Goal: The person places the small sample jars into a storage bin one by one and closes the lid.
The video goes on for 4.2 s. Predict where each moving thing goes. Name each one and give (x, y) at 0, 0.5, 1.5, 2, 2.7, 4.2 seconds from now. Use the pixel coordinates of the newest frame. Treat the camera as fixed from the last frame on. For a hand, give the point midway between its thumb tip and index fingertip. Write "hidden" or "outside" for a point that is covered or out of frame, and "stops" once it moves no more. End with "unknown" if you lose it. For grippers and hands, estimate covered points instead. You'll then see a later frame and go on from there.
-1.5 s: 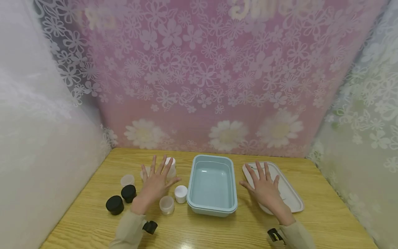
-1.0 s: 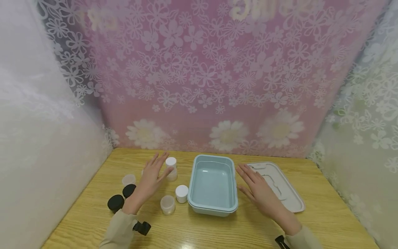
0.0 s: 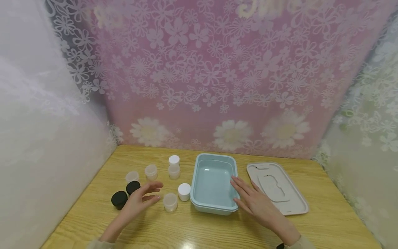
small translucent jar: (170, 202) (170, 202) (176, 180) (194, 174) (220, 185) (226, 200)
left hand: (167, 189) (175, 198) (181, 178) (200, 172) (226, 184) (223, 170)

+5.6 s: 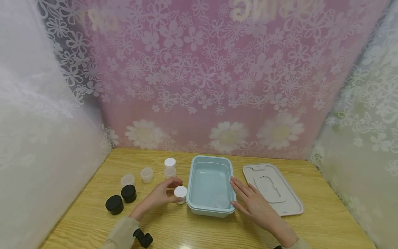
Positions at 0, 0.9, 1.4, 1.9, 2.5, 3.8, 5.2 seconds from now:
small white-lidded jar: (180, 194) (177, 183) (187, 173) (205, 173) (216, 182) (221, 190) (221, 190)
left hand: (187, 190) (183, 180) (193, 171) (211, 171) (222, 180) (226, 176) (155, 158)

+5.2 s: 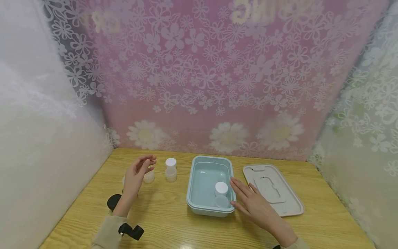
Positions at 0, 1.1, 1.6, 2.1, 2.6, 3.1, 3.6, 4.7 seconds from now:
larger black jar: (114, 203) (114, 203) (116, 204) (115, 192) (133, 179) (160, 171) (187, 166) (213, 169)
left hand: (156, 157) (119, 189) (122, 199) (122, 187) (140, 174) (166, 168) (194, 164) (220, 168)

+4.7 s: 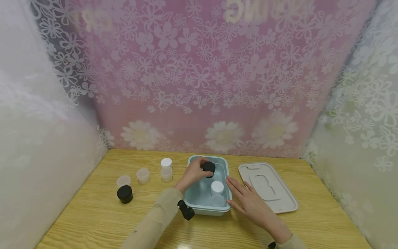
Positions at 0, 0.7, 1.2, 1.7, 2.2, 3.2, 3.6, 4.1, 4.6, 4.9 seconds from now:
larger black jar: (208, 169) (210, 177) (216, 178) stops
smaller black jar: (125, 194) (125, 194) (125, 194) (125, 194) (125, 194) (125, 194) (125, 194) (126, 196) (132, 193) (139, 186)
left hand: (215, 167) (215, 174) (221, 171) (214, 163) (197, 152) (138, 158) (124, 173) (132, 188) (139, 189) (146, 182)

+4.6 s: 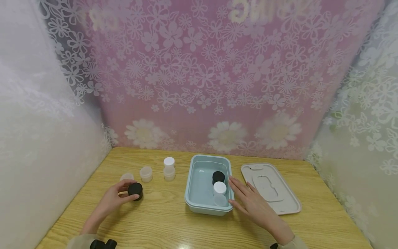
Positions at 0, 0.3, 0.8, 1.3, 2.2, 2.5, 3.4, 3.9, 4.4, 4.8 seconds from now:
smaller black jar: (136, 191) (142, 184) (159, 172) (181, 161) (207, 160) (209, 166) (208, 175) (212, 170) (214, 169) (217, 169)
left hand: (143, 187) (149, 180) (165, 169) (188, 159) (214, 159) (215, 166) (212, 176) (213, 171) (215, 164) (218, 166)

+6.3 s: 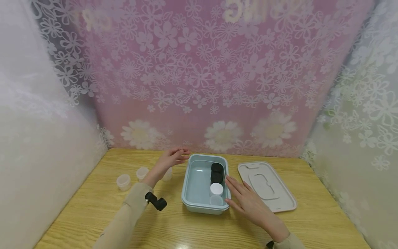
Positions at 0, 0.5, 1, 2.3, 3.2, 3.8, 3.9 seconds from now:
small translucent jar: (124, 182) (124, 182) (124, 182) (128, 172) (164, 163) (191, 170) (194, 174)
left hand: (191, 150) (156, 151) (130, 166) (136, 169) (172, 162) (198, 170) (201, 173)

